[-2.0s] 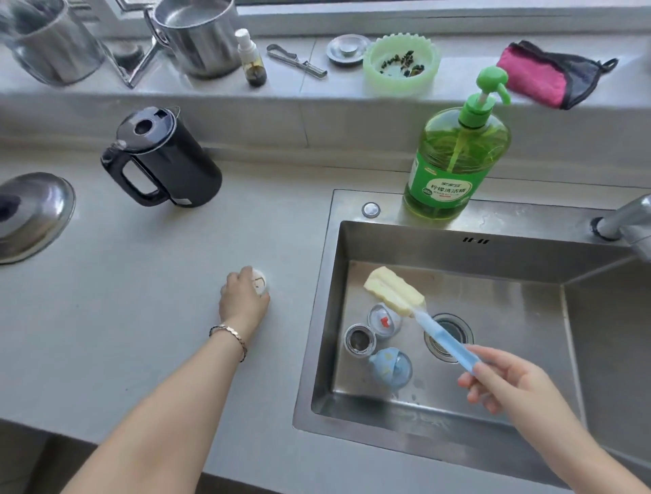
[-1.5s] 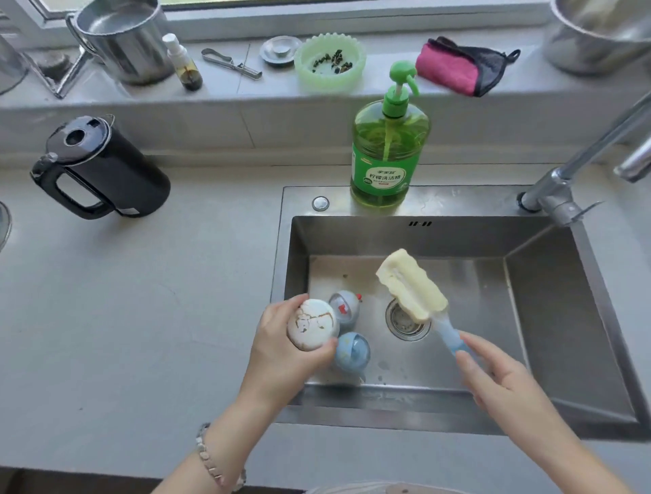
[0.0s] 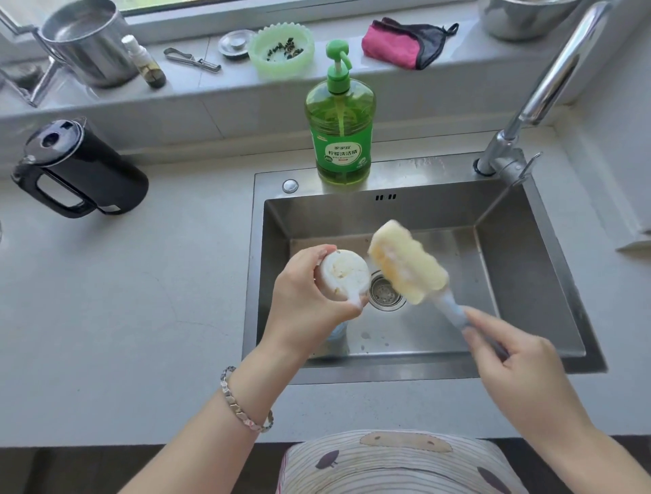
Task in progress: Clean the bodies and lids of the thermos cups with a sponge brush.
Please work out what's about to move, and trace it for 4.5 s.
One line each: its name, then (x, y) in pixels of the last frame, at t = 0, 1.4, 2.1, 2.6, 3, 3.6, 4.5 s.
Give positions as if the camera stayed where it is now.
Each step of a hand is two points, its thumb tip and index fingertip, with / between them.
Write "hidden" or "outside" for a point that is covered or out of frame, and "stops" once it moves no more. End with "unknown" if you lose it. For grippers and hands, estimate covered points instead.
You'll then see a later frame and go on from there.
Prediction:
yellow sponge brush with blue handle: (432, 286) (396, 316) (388, 307) (394, 294) (399, 296) (436, 283) (411, 295)
round white thermos lid: (343, 275) (350, 275) (343, 276) (336, 290) (341, 285) (350, 281) (356, 284)
left hand: (367, 301)/(343, 250) (368, 322)/(349, 258) (348, 300)/(349, 273) (366, 302)/(353, 276) (369, 296)/(352, 273) (358, 290)/(336, 257) (357, 298)/(338, 285)
right hand: (461, 334)/(442, 318) (432, 347)/(414, 338) (417, 341)/(395, 336) (424, 330)/(405, 317) (427, 336)/(409, 322) (459, 321)/(440, 309) (431, 334)/(411, 319)

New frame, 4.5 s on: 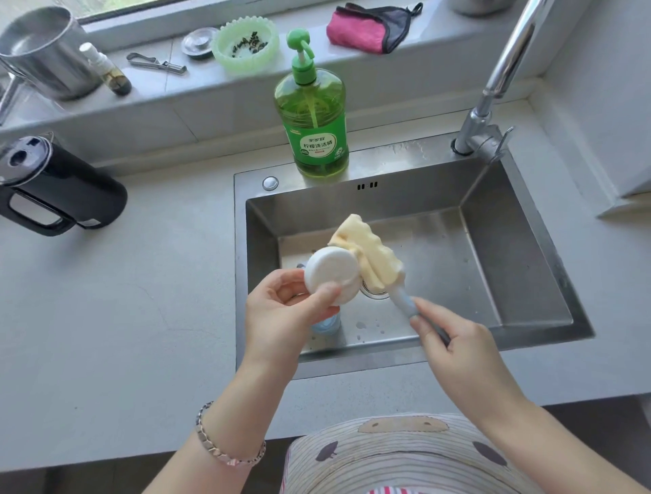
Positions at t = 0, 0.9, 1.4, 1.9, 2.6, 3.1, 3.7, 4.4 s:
yellow sponge brush with blue handle: (390, 280) (392, 291) (396, 282) (390, 260) (402, 278) (387, 307) (398, 294) (372, 317)
round white thermos lid: (332, 274) (324, 246) (328, 248) (349, 291) (324, 282) (332, 313) (333, 296) (334, 279)
left hand: (336, 288)/(317, 277) (324, 249)/(316, 252) (328, 251)/(319, 254) (345, 288)/(347, 281) (352, 308)/(313, 241) (373, 332)/(341, 281) (362, 327)/(330, 273) (353, 330)/(329, 275)
right hand: (412, 316)/(392, 304) (412, 333)/(392, 314) (411, 321)/(391, 301) (408, 294)/(396, 270) (430, 305)/(421, 281) (432, 323)/(413, 299) (435, 320)/(423, 281) (413, 336)/(392, 313)

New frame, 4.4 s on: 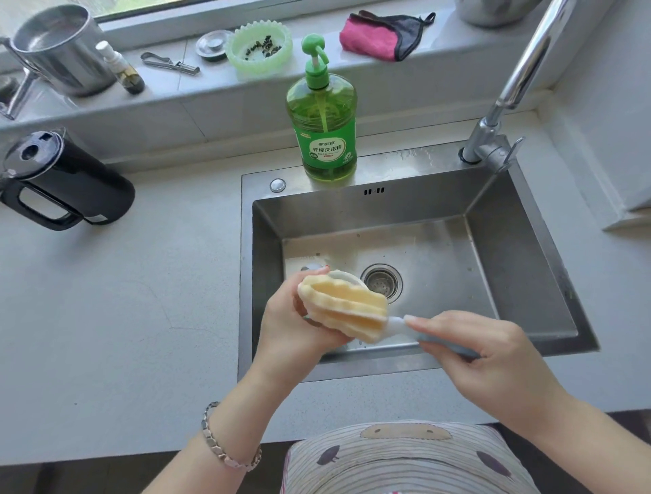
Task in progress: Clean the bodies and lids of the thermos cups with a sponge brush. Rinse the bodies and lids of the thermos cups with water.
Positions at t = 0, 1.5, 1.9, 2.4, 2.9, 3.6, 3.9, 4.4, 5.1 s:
yellow sponge brush with blue handle: (380, 322) (504, 178) (501, 183) (501, 200) (466, 218) (471, 217) (465, 192) (464, 183) (464, 169)
round white thermos lid: (343, 282) (410, 216) (420, 218) (415, 218) (366, 267) stops
chrome faucet lever: (505, 156) (505, 156) (519, 153) stops
left hand: (360, 335)/(339, 278) (436, 222)/(406, 196) (448, 220)/(414, 198) (444, 222)/(411, 197) (393, 273)/(363, 246) stops
right hand: (421, 342)/(401, 319) (532, 153)/(523, 115) (529, 156)/(512, 149) (520, 195)/(513, 185) (467, 221)/(465, 208) (462, 227)/(450, 190) (448, 201)/(458, 197) (445, 171)/(440, 176) (460, 146)/(447, 159)

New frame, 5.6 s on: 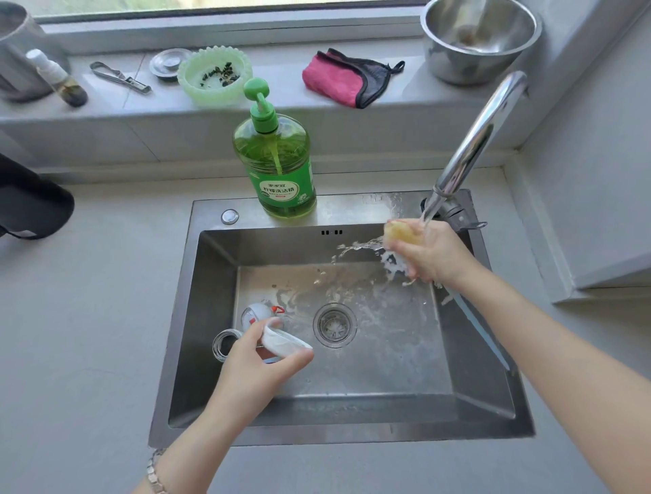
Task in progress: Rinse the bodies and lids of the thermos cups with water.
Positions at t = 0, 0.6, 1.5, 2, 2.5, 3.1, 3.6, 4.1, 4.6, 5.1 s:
yellow sponge brush with blue handle: (403, 236) (428, 259) (504, 296) outside hidden hidden hidden hidden hidden hidden
round white thermos lid: (285, 343) (295, 335) (320, 311) (406, 162) hidden hidden (421, 191) (413, 232) (415, 250) (418, 239)
left hand: (309, 352)/(289, 315) (327, 346)/(300, 310) (355, 327)/(326, 284) (457, 198)/(427, 106) unknown
right hand: (384, 238)/(384, 235) (422, 233)/(430, 270) (480, 268)/(461, 266) (618, 179)/(646, 173) unknown

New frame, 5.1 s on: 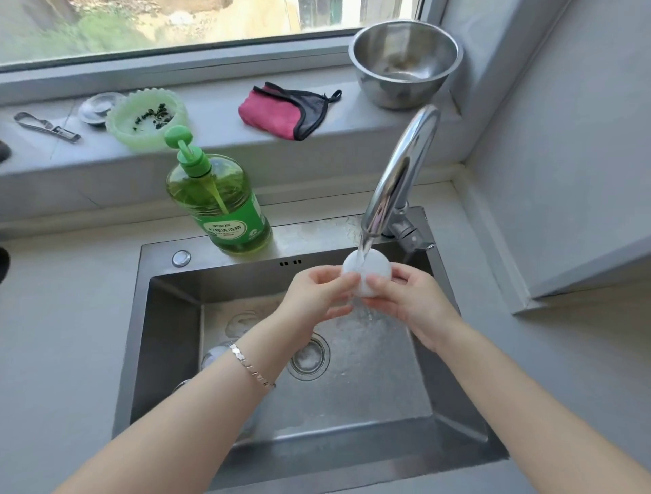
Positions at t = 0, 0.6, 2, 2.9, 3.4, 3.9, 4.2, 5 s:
round white thermos lid: (366, 271) (358, 288) (363, 375) (63, 345) (80, 339) stops
white thermos body: (189, 399) (189, 399) (189, 399) (189, 399) (189, 396) (165, 373) (140, 355) (395, 296)
left hand: (357, 271)/(358, 274) (339, 273)/(354, 265) (268, 437)/(261, 403) (71, 352)/(45, 335) (151, 429)/(160, 412) (149, 427)/(148, 417) (109, 393)/(100, 394) (341, 308)/(344, 294)
right hand: (366, 278)/(361, 268) (344, 317)/(361, 257) (343, 400)/(350, 359) (165, 411)/(161, 404) (224, 424)/(222, 415) (288, 424)/(283, 416) (292, 386)/(288, 374) (441, 286)/(430, 283)

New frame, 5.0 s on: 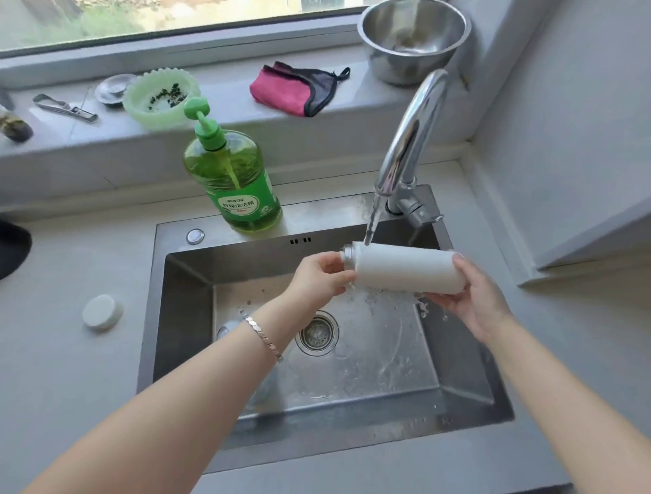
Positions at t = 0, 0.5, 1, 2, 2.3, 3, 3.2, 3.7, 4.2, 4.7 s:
white thermos body: (404, 268) (335, 264) (332, 273) (414, 255) (359, 249) (380, 276) (392, 283) (377, 278) (431, 343) (435, 342)
left hand: (353, 275)/(356, 262) (285, 277)/(285, 275) (278, 283)/(288, 283) (356, 265)/(362, 252) (302, 259)/(306, 259) (367, 253)/(364, 257) (377, 256)/(371, 247) (277, 335)/(280, 326) (266, 354)/(269, 347) (273, 352)/(277, 347)
right hand: (450, 255)/(438, 253) (354, 237)/(360, 223) (370, 213)/(353, 232) (462, 226)/(445, 237) (392, 222)/(394, 221) (361, 302)/(371, 249) (370, 295)/(386, 254) (353, 291)/(371, 250) (398, 356)/(405, 327) (402, 350)/(412, 320)

